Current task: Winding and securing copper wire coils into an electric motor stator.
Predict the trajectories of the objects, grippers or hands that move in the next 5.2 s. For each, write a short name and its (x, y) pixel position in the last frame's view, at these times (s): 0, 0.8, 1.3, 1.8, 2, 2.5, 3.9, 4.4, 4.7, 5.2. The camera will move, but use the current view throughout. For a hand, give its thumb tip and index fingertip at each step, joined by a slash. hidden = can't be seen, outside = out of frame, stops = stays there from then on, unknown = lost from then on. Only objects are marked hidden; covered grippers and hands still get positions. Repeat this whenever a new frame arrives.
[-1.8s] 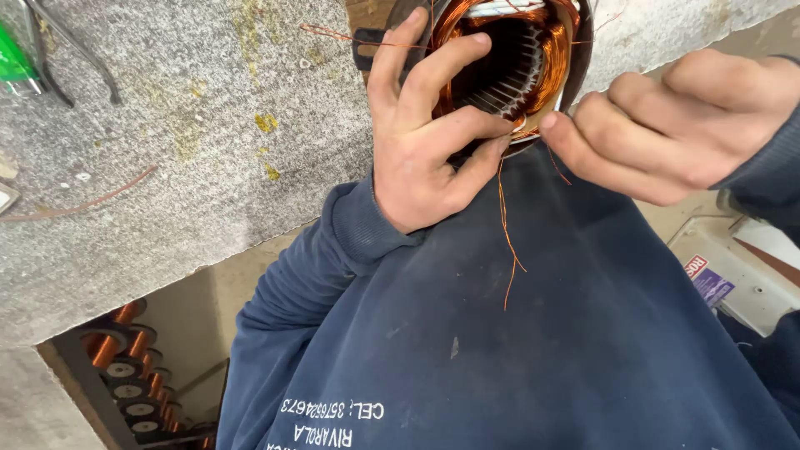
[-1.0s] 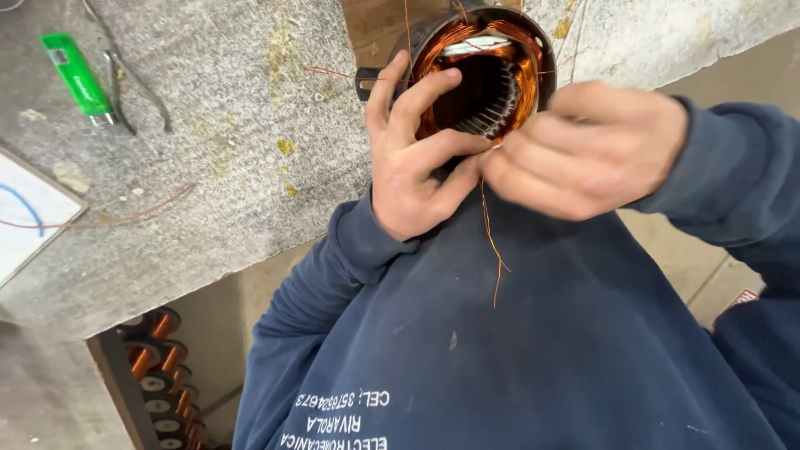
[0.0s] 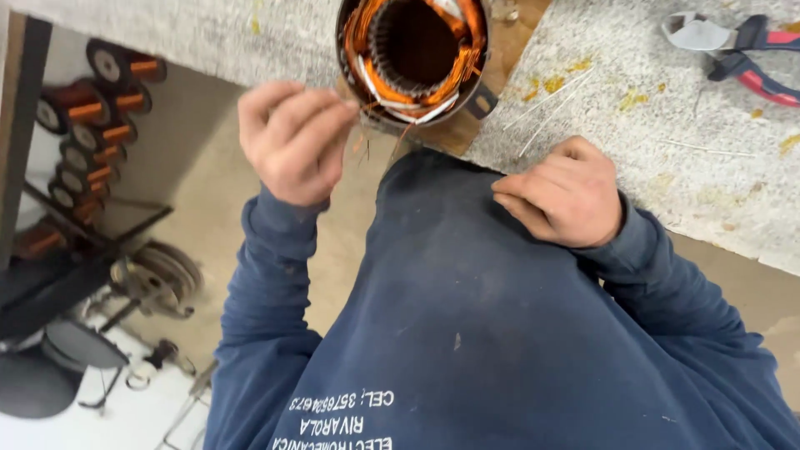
long copper lead wire: (365, 135) (195, 105) (194, 96) (197, 92) (180, 71) (168, 49) (108, 1) (29, 43) (18, 34) (151, 10)
left hand: (344, 111)/(348, 104) (207, 1)/outside (211, 9)/outside outside (219, 47)/(195, 16) (199, 39)/(173, 32) (176, 71)/(141, 41) outside (108, 24)/outside outside
right hand: (496, 193)/(501, 190) (338, 93)/(335, 78) (241, 20)/outside (355, 79)/(362, 68) (349, 124)/(355, 119) (310, 120)/(318, 114) (192, 37)/(161, 3) (104, 58)/(100, 39) (110, 57)/(114, 39) (203, 77)/(207, 70)

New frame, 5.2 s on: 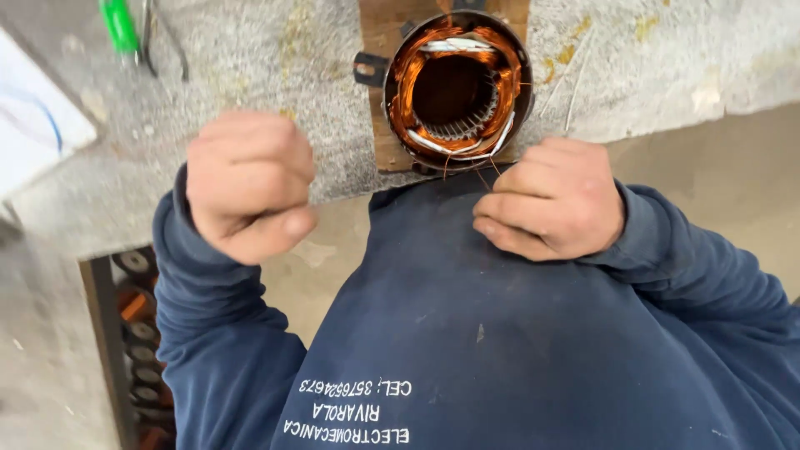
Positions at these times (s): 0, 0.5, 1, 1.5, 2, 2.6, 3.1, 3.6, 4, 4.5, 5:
white insulating sleeve: (729, 39) (729, 39) (729, 39) (729, 39) (729, 39) (729, 39) (729, 39) (729, 39) (705, 52) (513, 201) (366, 246)
long copper lead wire: (482, 181) (524, 164) (469, 141) (479, 128) (504, 176) (512, 161) (431, 176) (480, 146) (480, 146) (445, 167) (406, 191)
left hand: (324, 212)/(301, 198) (206, 237)/(203, 232) (385, 98)/(376, 89) (339, 96)/(337, 108) (455, 163)/(422, 127) (343, 199)/(348, 180) (430, 257)/(419, 239) (498, 229)/(492, 224) (542, 221)/(533, 215) (510, 216)/(511, 188) (392, 254)/(377, 244)
right hand: (476, 214)/(486, 207) (738, 279)/(737, 254) (483, 161)/(484, 153) (511, 147)/(523, 163) (521, 302)/(527, 265) (551, 337)/(556, 295) (597, 106)/(603, 97) (661, 108)/(661, 90) (676, 78)/(684, 77) (535, 200)/(530, 183) (463, 225)/(458, 212)

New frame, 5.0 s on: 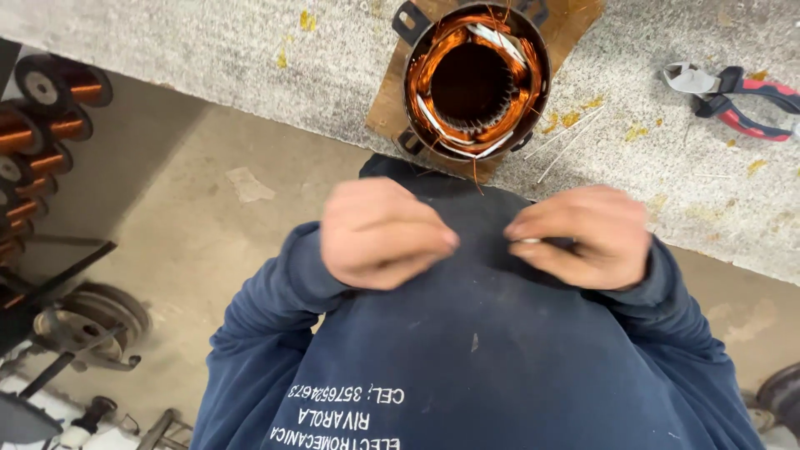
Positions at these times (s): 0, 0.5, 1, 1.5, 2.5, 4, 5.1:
white insulating sleeve: (532, 240) (502, 209) (486, 205) (488, 205) (489, 206) (427, 219) (381, 195)
long copper lead wire: (535, 192) (497, 203) (483, 200) (479, 198) (473, 189) (458, 200) hidden
left hand: (453, 246)/(455, 232) (480, 204)/(503, 191) (459, 194)/(497, 177) (459, 190)/(486, 180) (453, 186)/(477, 174) (458, 197)/(474, 171) (450, 181)/(448, 158)
right hand: (519, 242)/(524, 228) (537, 207)/(550, 190) (567, 219)/(578, 174) (569, 221)/(569, 170) (564, 225)/(574, 174) (502, 216)/(523, 190) (452, 174)/(460, 162)

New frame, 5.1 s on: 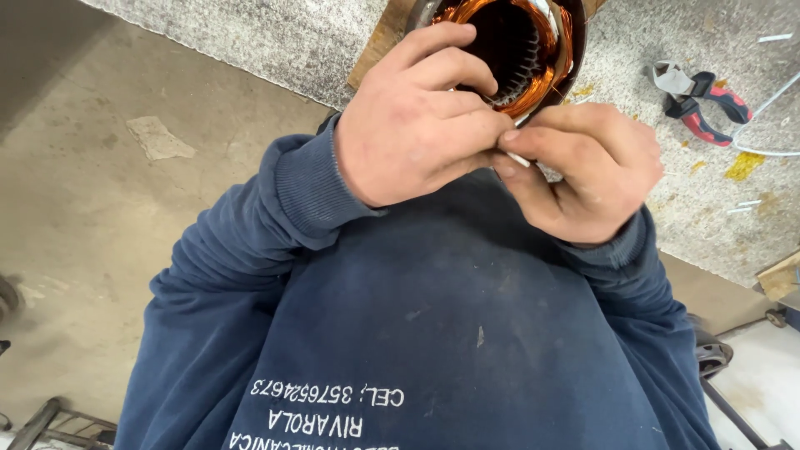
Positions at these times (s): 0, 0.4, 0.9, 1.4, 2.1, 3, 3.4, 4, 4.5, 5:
white insulating sleeve: (518, 159) (508, 157) hidden hidden hidden hidden hidden (478, 138) (480, 144) (468, 113)
long copper lead wire: hidden hidden hidden (431, 40) hidden (449, 41) (444, 139) (439, 235) (439, 235) (438, 145)
left hand: (489, 155)/(496, 127) (494, 155)/(504, 134) (488, 149)/(505, 125) (474, 155)/(489, 135) (419, 126)/(411, 84) (462, 152)/(474, 130) (446, 146)/(465, 123) (452, 181)/(465, 153) (437, 105)/(473, 78) (450, 95)/(462, 78)
right hand: (495, 147)/(517, 134) (514, 183)/(539, 146) (523, 140)/(549, 123) (554, 135)/(553, 134) (434, 154)/(438, 159) (571, 107)/(511, 113) (529, 116)/(504, 110) (501, 150)/(500, 115) (488, 144)/(494, 104) (464, 118)/(492, 112)

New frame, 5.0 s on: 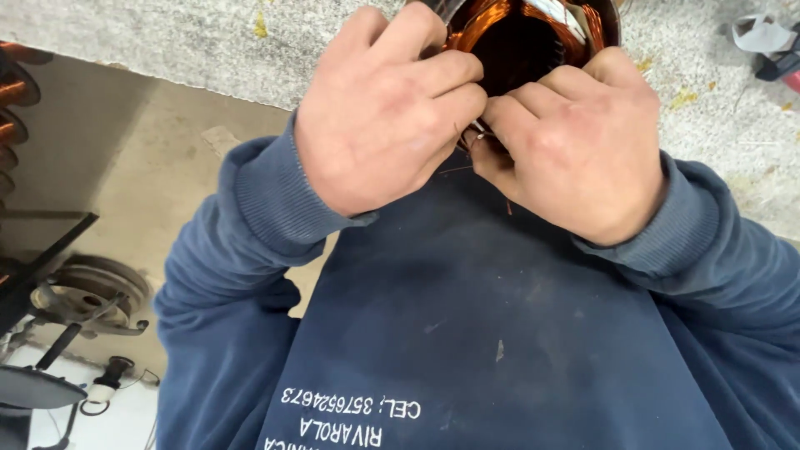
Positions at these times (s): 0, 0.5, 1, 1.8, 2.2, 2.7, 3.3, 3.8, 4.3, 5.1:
white insulating sleeve: (476, 135) (486, 130) (497, 134) (491, 149) (507, 154) (500, 142) hidden hidden hidden (566, 151)
long copper lead wire: (452, 169) (453, 168) (480, 159) (527, 118) (567, 113) (533, 108) (456, 130) (437, 181) (440, 198) (443, 226)
left hand: (451, 121)/(459, 104) (453, 122)/(461, 100) (464, 135)/(478, 109) (462, 158)/(487, 124) (485, 150)/(494, 133) (468, 144)/(483, 130) (469, 150)/(482, 131) (472, 172)/(475, 147) (477, 181)/(483, 157) (492, 237)/(474, 231)
right hand: (478, 135)/(508, 124) (474, 126)/(507, 121) (508, 156)/(511, 118) (506, 168)/(508, 150) (522, 152)/(524, 135) (511, 137)/(537, 125) (506, 151)/(541, 134) (500, 179)/(523, 169) (504, 215)/(524, 208) (784, 188)/(779, 195)

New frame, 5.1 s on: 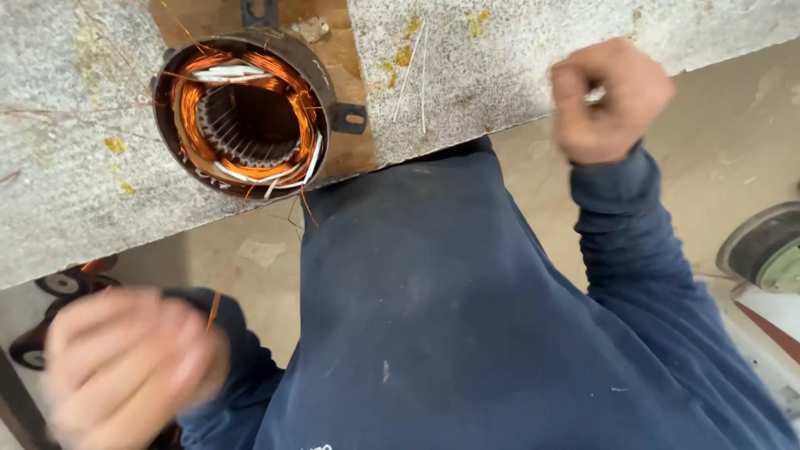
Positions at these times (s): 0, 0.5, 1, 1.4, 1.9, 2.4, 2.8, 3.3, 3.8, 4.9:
white insulating sleeve: hidden hidden hidden (287, 156) (25, 297) outside outside (20, 292) (90, 248) (68, 325)
right hand: (551, 63)/(554, 70) (541, 33)/(532, 21) (498, 15)/(504, 10) (286, 136)/(256, 140) (7, 296)/outside outside outside (15, 300)/outside (90, 241)/(49, 243) (69, 312)/(46, 320)

